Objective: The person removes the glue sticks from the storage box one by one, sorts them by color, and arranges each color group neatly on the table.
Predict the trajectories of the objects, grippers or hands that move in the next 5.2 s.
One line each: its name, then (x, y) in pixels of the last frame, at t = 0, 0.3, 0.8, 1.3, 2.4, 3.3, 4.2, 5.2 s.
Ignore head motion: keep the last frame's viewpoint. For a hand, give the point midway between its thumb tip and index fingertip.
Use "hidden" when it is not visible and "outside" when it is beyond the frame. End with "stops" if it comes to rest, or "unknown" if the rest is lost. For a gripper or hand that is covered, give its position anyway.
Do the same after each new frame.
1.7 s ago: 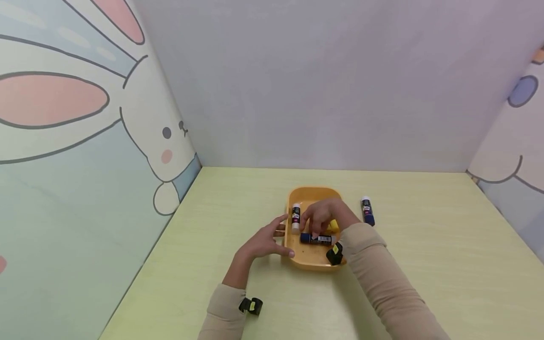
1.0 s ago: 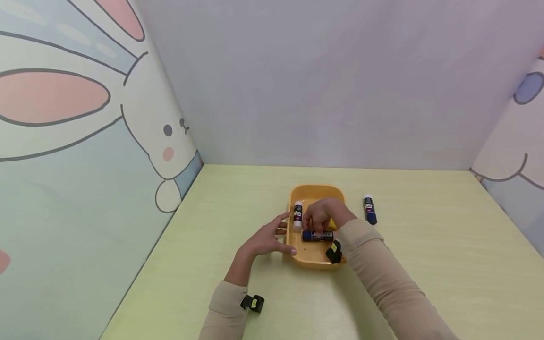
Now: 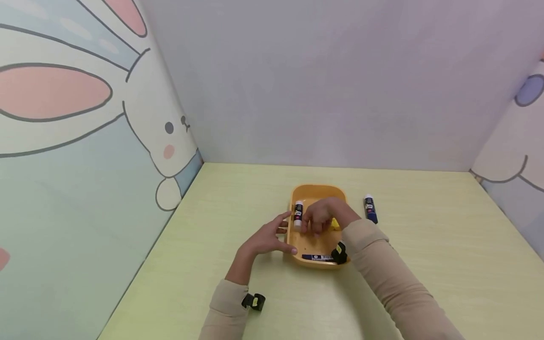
dark blue glue stick: (319, 258) (319, 258) (319, 258) (321, 257) (327, 251) (338, 236) (355, 230) (376, 219)
right hand: (311, 237) (315, 243) (318, 253) (318, 258) (324, 251) (336, 236) (353, 231) (379, 217)

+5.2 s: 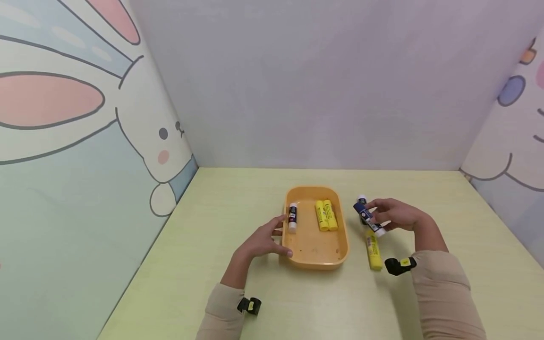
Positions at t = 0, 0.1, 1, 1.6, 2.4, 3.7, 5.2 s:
dark blue glue stick: (369, 218) (371, 220) (388, 211) stops
right hand: (372, 216) (374, 216) (394, 209) (398, 207) (397, 208) (397, 210) (399, 198)

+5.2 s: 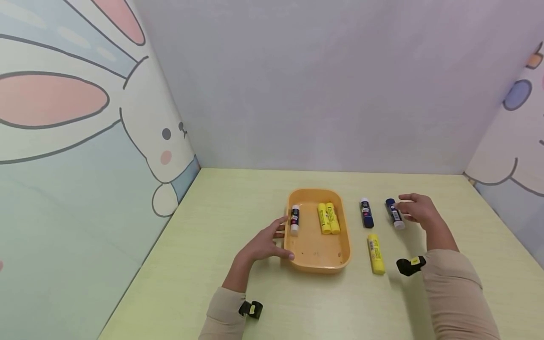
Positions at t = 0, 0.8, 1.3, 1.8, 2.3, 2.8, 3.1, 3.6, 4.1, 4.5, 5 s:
right hand: (402, 202) (379, 200) (363, 199) (348, 197) (332, 198) (322, 202) (318, 203) (314, 203) (312, 203) (315, 208) (316, 210)

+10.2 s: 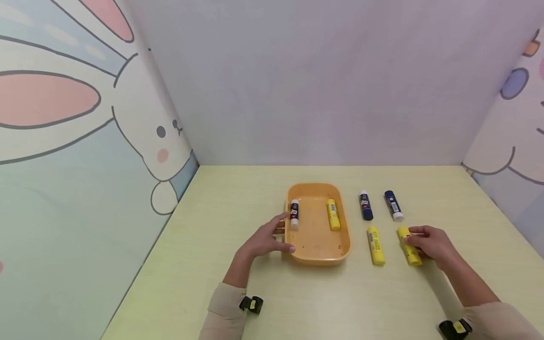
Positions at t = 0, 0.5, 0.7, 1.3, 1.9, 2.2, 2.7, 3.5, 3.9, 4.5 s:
yellow glue stick: (333, 214) (333, 214) (333, 214) (333, 214) (333, 214) (333, 214) (333, 214) (333, 214) (333, 214) (298, 209)
right hand: (413, 237) (413, 237) (415, 236) (412, 224) (387, 208) (377, 204) (352, 202) (322, 201) (315, 201) (307, 200)

